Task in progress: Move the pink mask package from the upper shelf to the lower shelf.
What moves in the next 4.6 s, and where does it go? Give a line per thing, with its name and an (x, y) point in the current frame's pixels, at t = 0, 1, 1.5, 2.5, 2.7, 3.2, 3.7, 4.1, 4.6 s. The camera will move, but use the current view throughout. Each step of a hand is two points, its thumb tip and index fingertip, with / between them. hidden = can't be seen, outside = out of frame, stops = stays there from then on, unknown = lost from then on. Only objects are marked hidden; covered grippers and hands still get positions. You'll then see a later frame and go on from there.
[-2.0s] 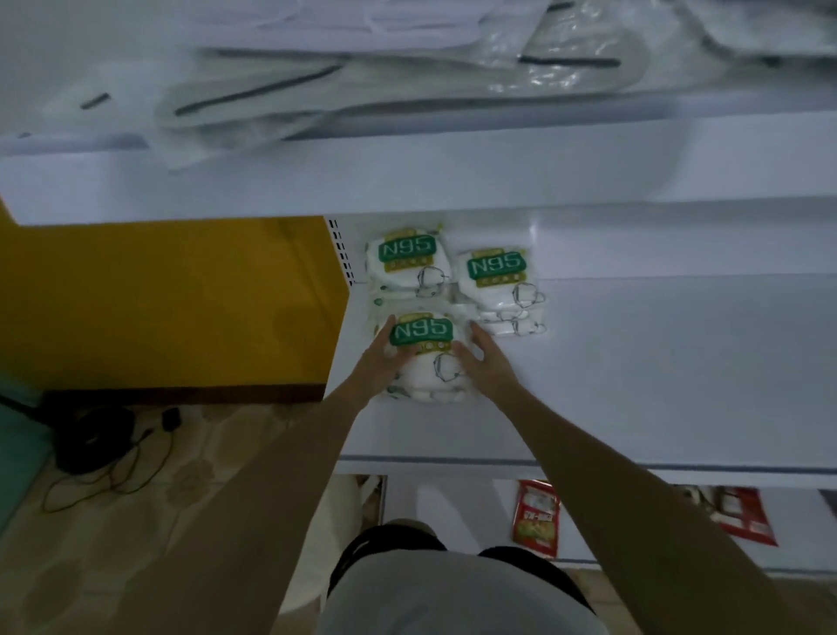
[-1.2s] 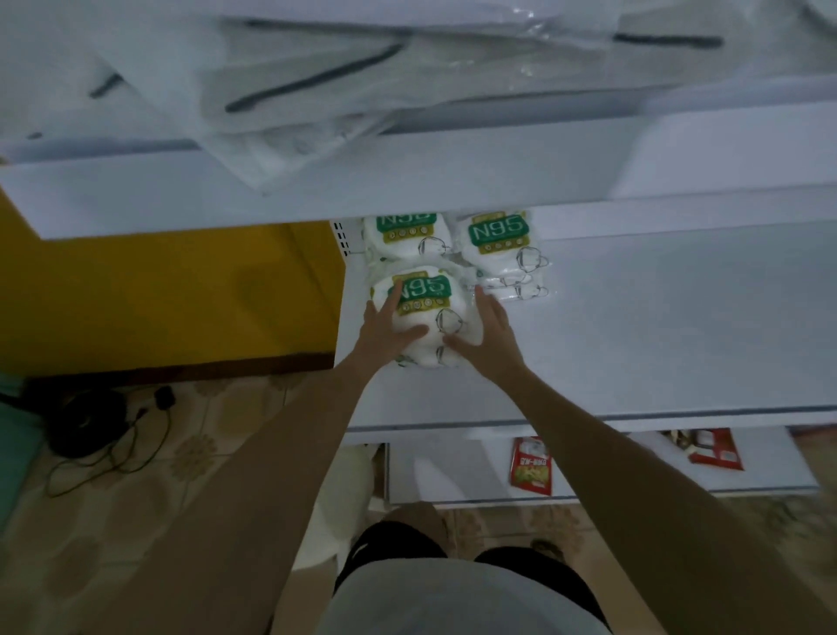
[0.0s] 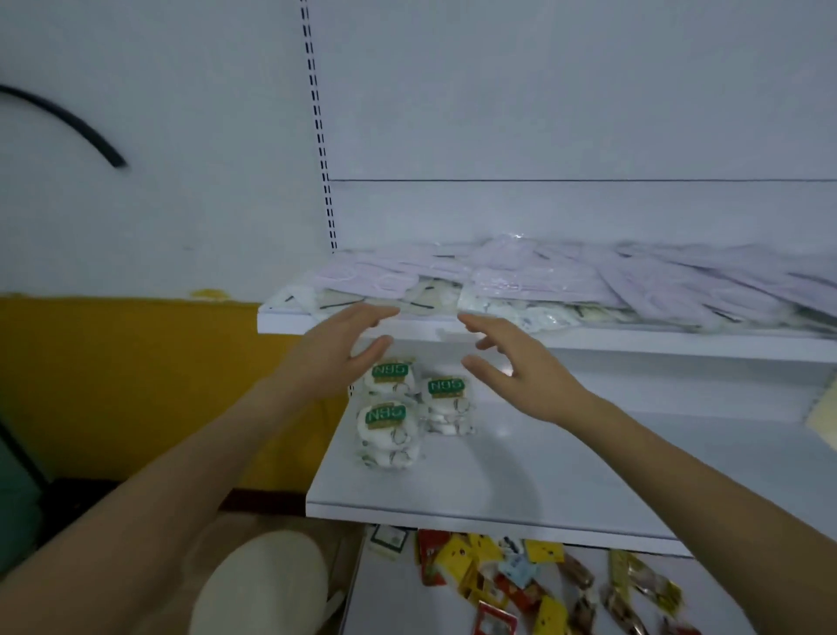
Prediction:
stack of pink mask packages: (366, 278) (366, 290) (321, 241) (290, 239) (272, 239) (303, 225) (303, 232) (309, 219) (344, 201)
left hand: (390, 334)/(398, 303) (362, 271)/(358, 254) (311, 224)/(311, 213) (268, 234)/(270, 215) (247, 236)/(247, 218) (294, 210)/(288, 208) (292, 237)/(295, 218) (298, 224)/(294, 198) (349, 189)/(348, 186)
right hand: (463, 356)/(455, 311) (423, 262)/(423, 236) (434, 243)/(433, 218) (378, 273)/(381, 249) (376, 258)/(382, 243) (336, 220)/(337, 239) (339, 242)/(335, 232) (424, 254)/(424, 244) (357, 199)/(359, 182)

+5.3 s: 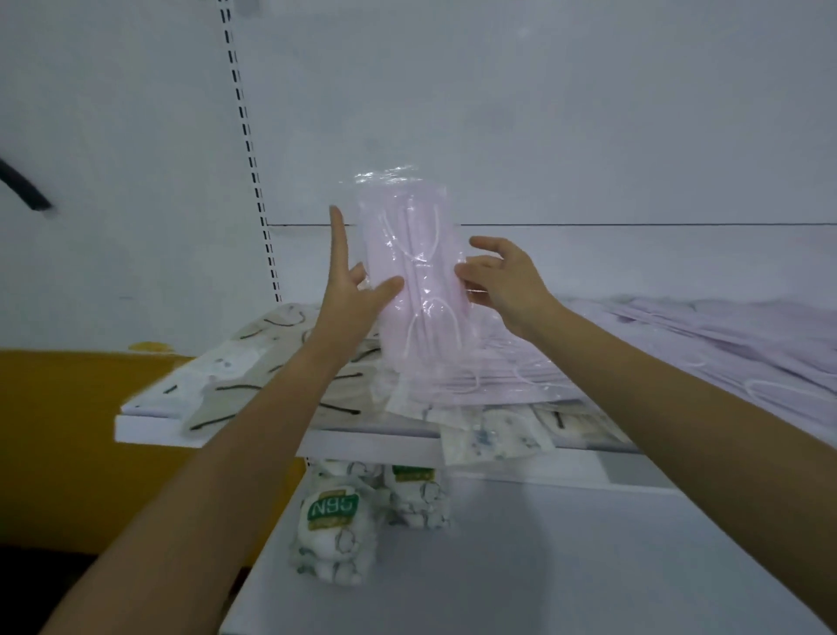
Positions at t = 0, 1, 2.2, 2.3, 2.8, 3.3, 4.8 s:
stack of pink mask packages: (416, 281) (365, 345) (463, 308) (473, 301) (604, 297) (605, 323) (613, 323)
left hand: (398, 280)/(338, 209) (344, 338)/(340, 292) (459, 291)/(399, 222) (470, 287)/(411, 212) (601, 249)/(557, 218) (606, 283)/(576, 226) (610, 306)/(587, 261)
right hand: (456, 267)/(467, 245) (480, 362)/(470, 318) (597, 357)/(574, 333) (602, 313)/(590, 299) (617, 263)/(637, 258) (629, 289)/(587, 233) (723, 377)/(700, 335)

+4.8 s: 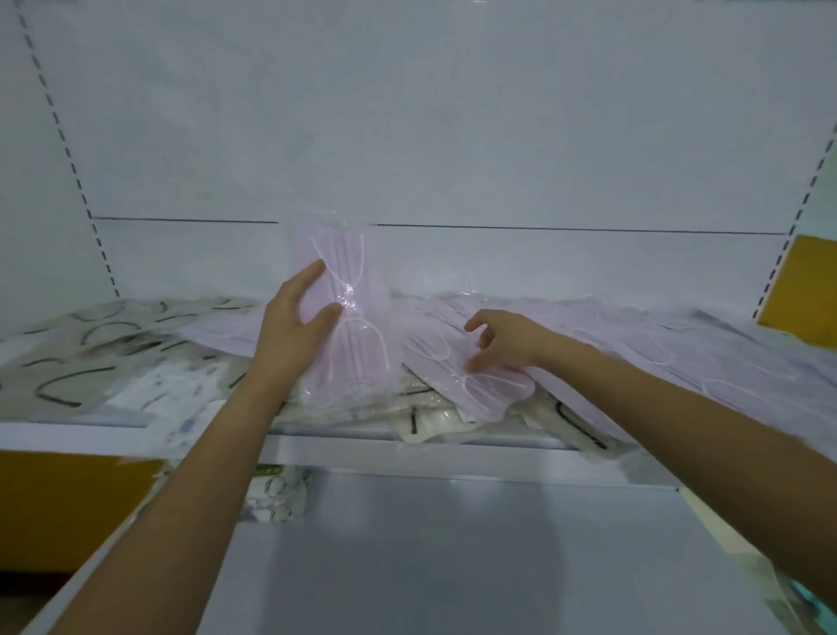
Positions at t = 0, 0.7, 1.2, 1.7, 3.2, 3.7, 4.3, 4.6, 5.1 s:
stack of pink mask packages: (345, 317) (318, 297) (120, 267) (148, 297) outside outside (304, 602) (300, 537) (298, 536)
left hand: (336, 300)/(320, 258) (306, 263)/(290, 238) (95, 263)/(53, 205) (124, 290)/(113, 252) outside outside (276, 556)/(281, 492) (288, 549)/(265, 504) (282, 535)/(255, 500)
right hand: (462, 367)/(462, 329) (441, 277)/(440, 253) (315, 294)/(332, 276) (279, 319)/(307, 308) outside/(335, 633) outside/(335, 614) (297, 593)/(314, 532) (302, 533)/(307, 502) (297, 532)/(343, 487)

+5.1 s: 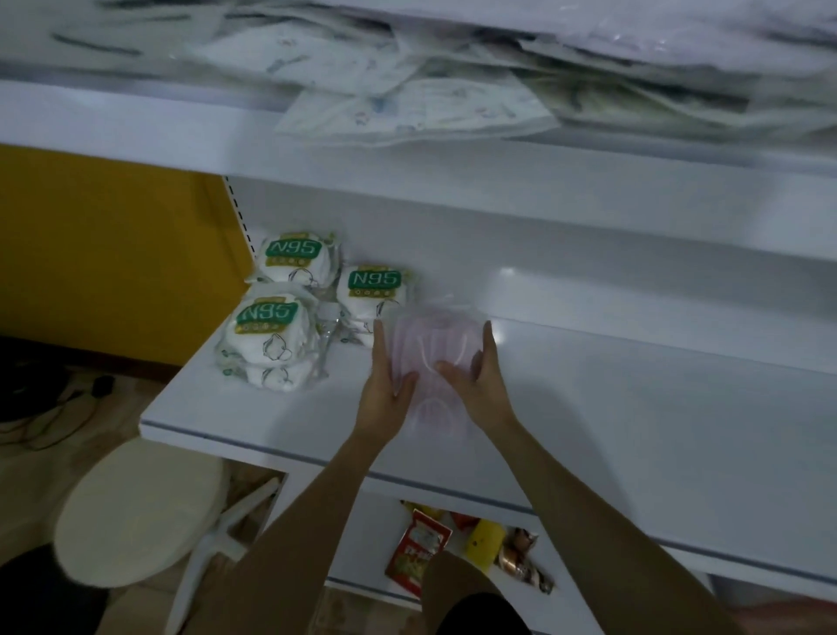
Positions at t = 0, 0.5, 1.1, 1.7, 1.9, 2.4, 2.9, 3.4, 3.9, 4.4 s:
stack of pink mask packages: (435, 369) (444, 427) (448, 368) (446, 345) (444, 351) stops
stack of pink mask packages: hidden hidden hidden hidden hidden (637, 21) (637, 21) (659, 10) outside outside
left hand: (419, 365)/(386, 320) (418, 418)/(388, 389) (425, 374)/(415, 343) (383, 386)/(373, 359) (368, 403)/(363, 366) (476, 441)/(522, 344) outside outside outside outside
right hand: (435, 364)/(485, 321) (458, 429)/(493, 386) (456, 399)/(488, 363) (454, 359)/(488, 330) (433, 410)/(458, 361) (713, 611)/(695, 347) outside (680, 52)/outside outside (461, 26)/outside

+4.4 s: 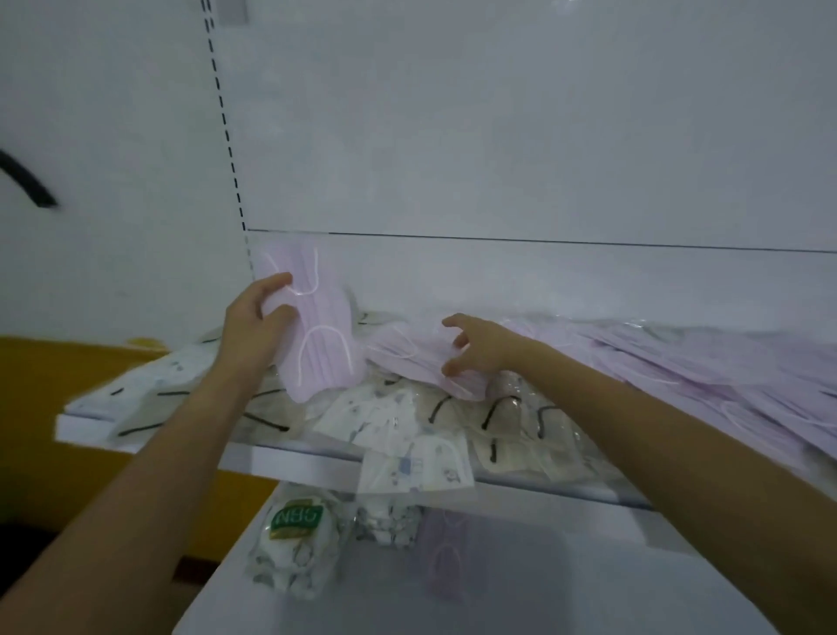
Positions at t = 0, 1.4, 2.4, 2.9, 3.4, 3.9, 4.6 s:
stack of pink mask packages: (314, 321) (273, 332) (301, 330) (412, 309) (529, 344) (549, 335) (373, 319)
left hand: (286, 307)/(289, 273) (241, 313)/(239, 275) (284, 318)/(277, 279) (388, 299)/(379, 258) (504, 323)/(493, 282) (533, 305)/(509, 274) (350, 301)/(330, 250)
right hand: (439, 370)/(441, 320) (428, 363)/(442, 325) (337, 319)/(359, 273) (657, 363)/(660, 337) (662, 379)/(677, 338) (703, 313)/(717, 260) (537, 332)/(545, 294)

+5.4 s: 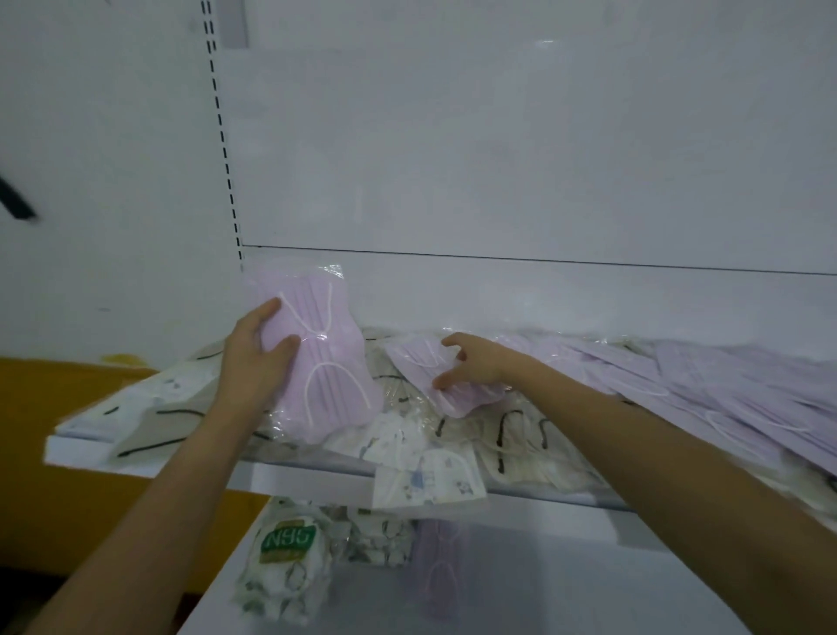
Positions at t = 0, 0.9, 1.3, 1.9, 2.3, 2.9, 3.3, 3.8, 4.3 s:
stack of pink mask packages: (320, 354) (537, 330) (680, 363) (698, 383) (818, 428) outside outside (509, 600) (486, 554)
left hand: (291, 334)/(278, 299) (510, 314)/(493, 259) (649, 344)/(642, 302) (684, 354)/(656, 311) (803, 411)/(764, 351) outside outside (492, 613)/(485, 601) (458, 561)/(464, 540)
right hand: (431, 383)/(442, 342) (657, 334)/(650, 307) (830, 448)/(823, 406) outside outside outside outside (530, 628)/(514, 599) (501, 575)/(494, 540)

